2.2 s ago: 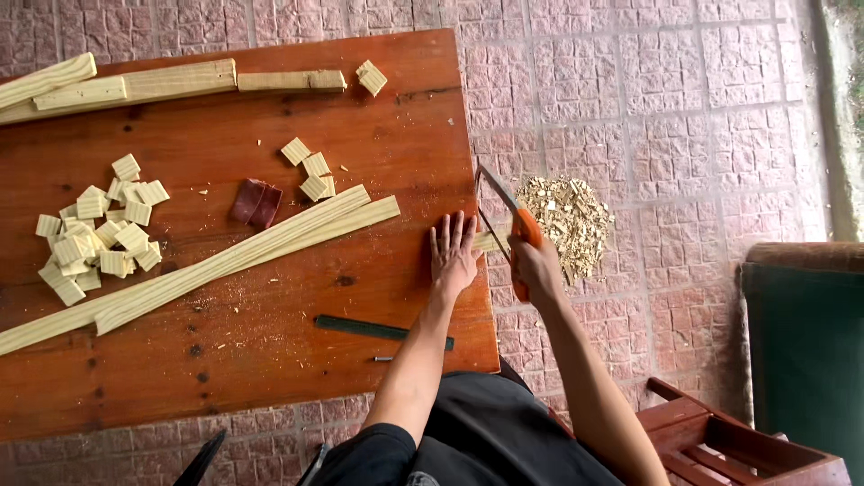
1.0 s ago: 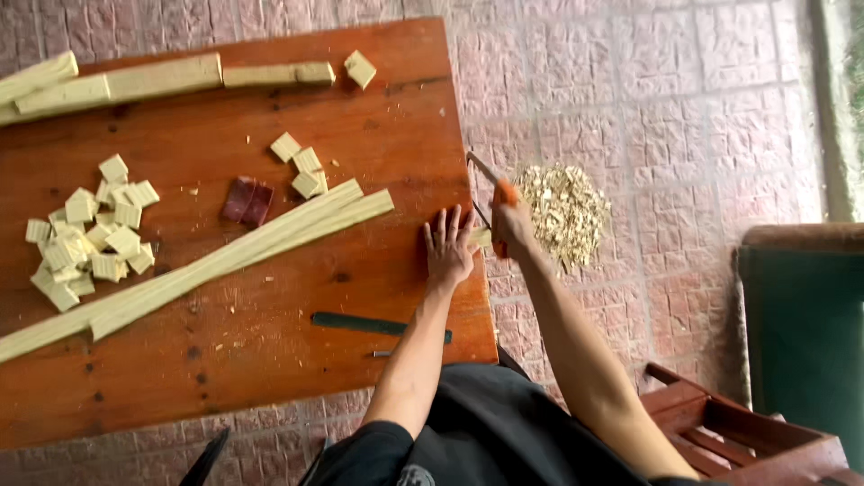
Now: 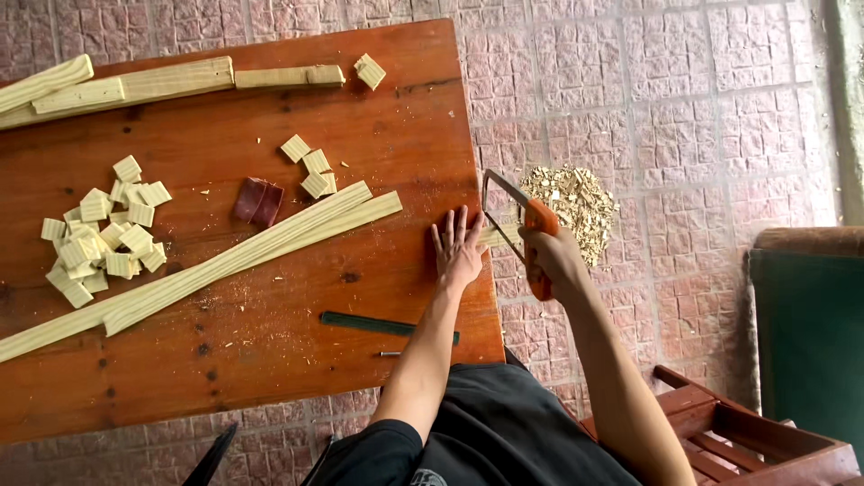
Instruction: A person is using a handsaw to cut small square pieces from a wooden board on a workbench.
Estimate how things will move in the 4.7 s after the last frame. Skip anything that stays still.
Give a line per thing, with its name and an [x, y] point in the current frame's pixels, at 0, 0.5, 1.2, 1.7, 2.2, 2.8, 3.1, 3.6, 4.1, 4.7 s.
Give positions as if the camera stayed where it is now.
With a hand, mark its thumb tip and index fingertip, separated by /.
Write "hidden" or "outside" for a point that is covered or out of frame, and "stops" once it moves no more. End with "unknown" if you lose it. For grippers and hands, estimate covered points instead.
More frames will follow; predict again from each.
hacksaw with orange handle: [524, 224] [522, 222] [518, 220] [497, 200] [508, 207] [529, 228] [495, 202] [500, 202] [509, 215] [509, 208]
right hand: [524, 233]/[529, 247] [519, 226]/[523, 241] [518, 224]/[520, 241] [490, 202]/[494, 213] [505, 217]/[508, 232] [528, 230]/[530, 243] [489, 211]/[490, 216] [486, 198]/[490, 207] [503, 229]/[507, 233] [501, 213]/[504, 223]

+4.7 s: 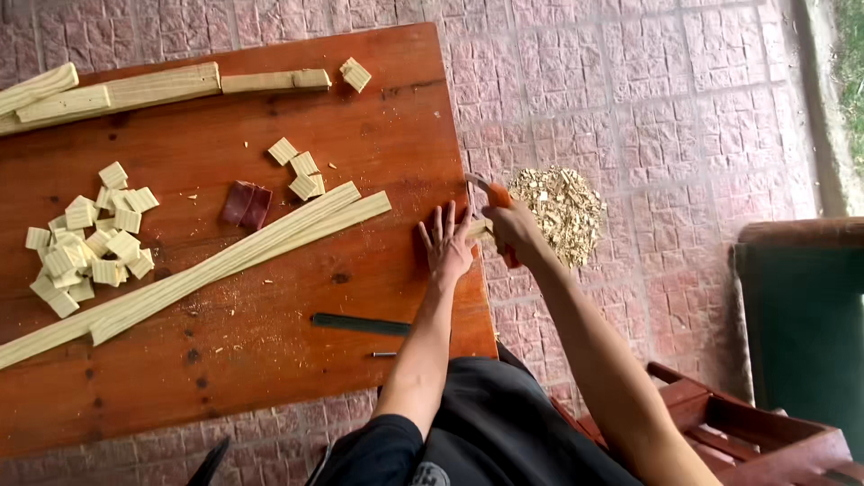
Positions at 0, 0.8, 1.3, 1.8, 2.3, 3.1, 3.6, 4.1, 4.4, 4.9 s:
hacksaw with orange handle: [494, 204] [491, 213] [495, 208] [490, 205] [483, 201] [501, 216] [482, 201] [483, 190] [504, 213] [501, 211]
right hand: [487, 209]/[490, 219] [486, 225]/[490, 230] [487, 216]/[490, 223] [482, 217]/[484, 224] [461, 205]/[469, 220] [494, 233]/[495, 244] [477, 213]/[480, 220] [471, 185]/[474, 194] [501, 218]/[505, 228] [498, 221]/[502, 232]

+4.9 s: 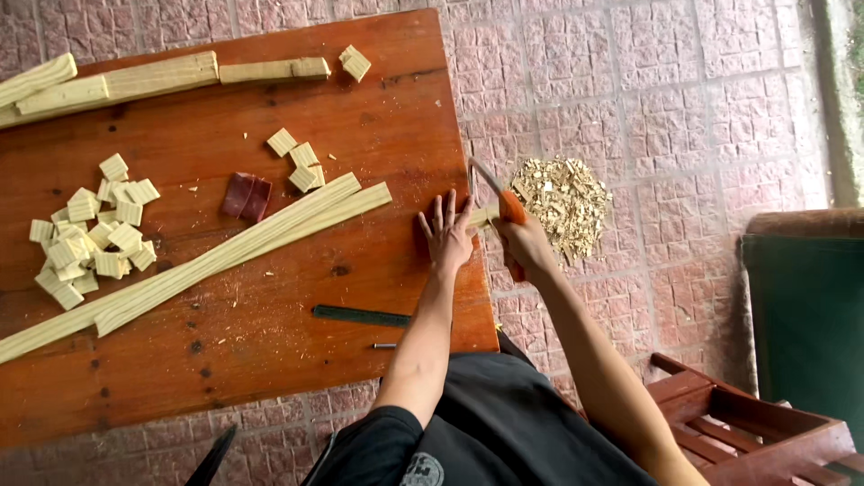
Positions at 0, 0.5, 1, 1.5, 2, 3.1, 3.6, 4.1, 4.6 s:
hacksaw with orange handle: [501, 207] [482, 192] [485, 189] [487, 194] [493, 191] [493, 190] [497, 192] stops
right hand: [498, 217]/[501, 228] [473, 203]/[477, 213] [479, 184]/[477, 197] [480, 203]/[478, 210] [490, 207]/[488, 216] [491, 213]/[491, 224] [495, 206]/[498, 224] [498, 235]/[499, 247] [497, 218]/[496, 229]

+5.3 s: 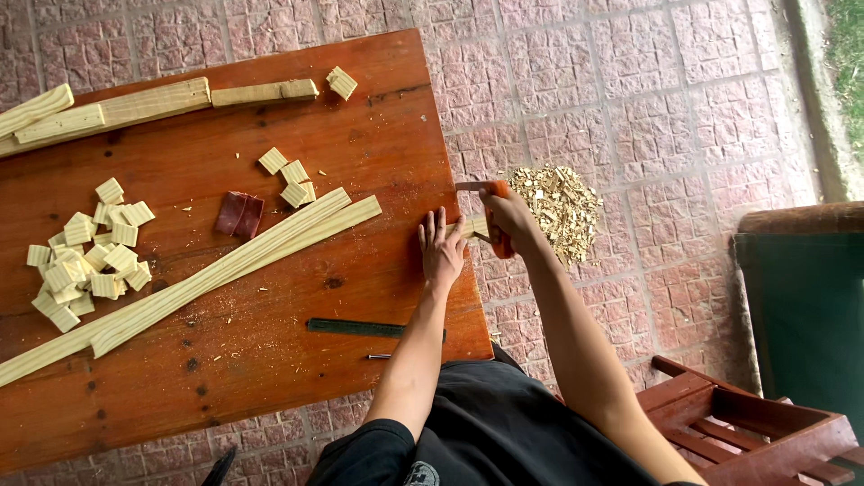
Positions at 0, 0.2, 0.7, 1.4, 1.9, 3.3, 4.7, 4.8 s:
short pale wooden board: [468, 228] [466, 229] [464, 231] [463, 229] [466, 228] [443, 239] stops
left hand: [463, 238]/[463, 216] [465, 237]/[465, 214] [467, 235]/[464, 215] [464, 238]/[463, 216] [466, 237]/[464, 215] [477, 241]/[489, 233] [481, 229]/[481, 234] [480, 238]/[483, 233]
right hand: [484, 191]/[484, 199] [467, 196]/[466, 200] [480, 221]/[482, 222] [474, 208]/[476, 209] [484, 228]/[487, 231] [487, 228]/[490, 231] [468, 220]/[471, 221] [484, 223]/[485, 224]

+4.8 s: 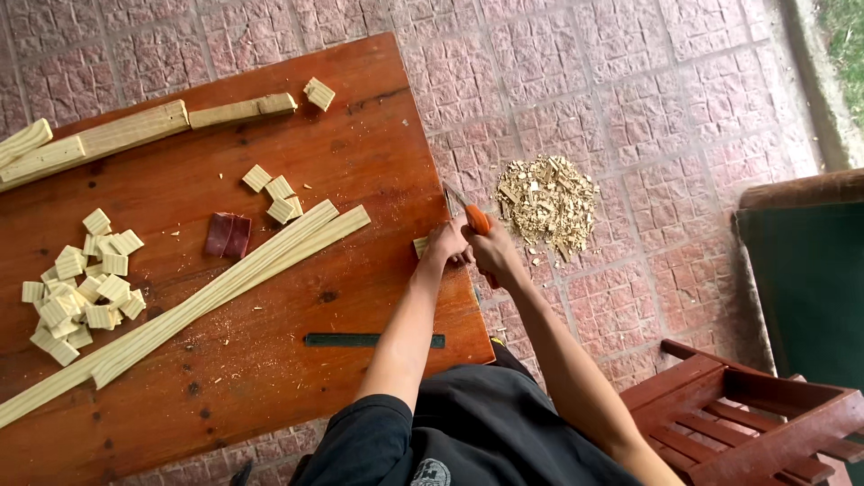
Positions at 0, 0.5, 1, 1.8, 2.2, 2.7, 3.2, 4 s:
hacksaw with orange handle: [471, 219] [475, 223] [474, 217] [472, 216] [470, 213] [462, 209] [467, 226] [495, 228]
right hand: [469, 231]/[471, 231] [471, 236]/[474, 239] [472, 242]/[472, 235] [473, 243]/[470, 231] [465, 230]/[460, 219] [465, 238]/[462, 230] [460, 256]/[461, 247] [501, 259]/[501, 251]

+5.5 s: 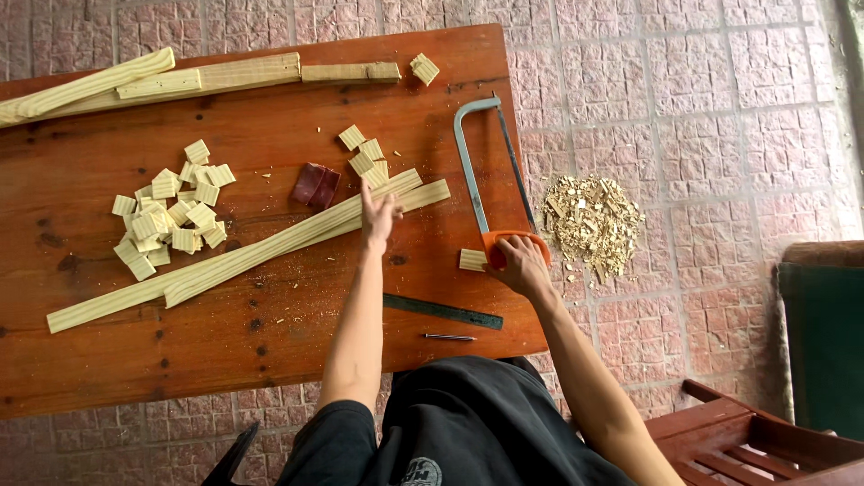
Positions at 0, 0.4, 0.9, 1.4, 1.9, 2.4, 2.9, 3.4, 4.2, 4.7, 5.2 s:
hacksaw with orange handle: [497, 186] [488, 167] stops
short pale wooden board: [479, 261] [479, 261] [479, 261] [479, 261] [485, 267] [455, 271] stops
dark green ruler: [440, 311] [440, 311] [445, 314] [475, 301] [542, 292] [518, 277] stops
metal nail: [450, 337] [450, 337] [450, 337] [450, 337] [450, 337] [450, 337] [450, 337] [450, 337] [450, 337] [450, 338] [505, 300]
left hand: [389, 193]/[363, 178] [454, 292]/[451, 280] [411, 308]/[406, 288] [435, 306]/[429, 301] [481, 287]/[477, 270] [454, 287]/[448, 270] [462, 282]/[449, 263] stops
right hand: [482, 268]/[497, 250] [470, 248]/[484, 229] [464, 288]/[469, 277] [472, 313]/[475, 302] [521, 290]/[531, 286] [502, 286]/[508, 274] [504, 284]/[509, 275] [502, 282]/[502, 275] [490, 285]/[490, 280] [463, 342]/[460, 330] [509, 299]/[516, 294]

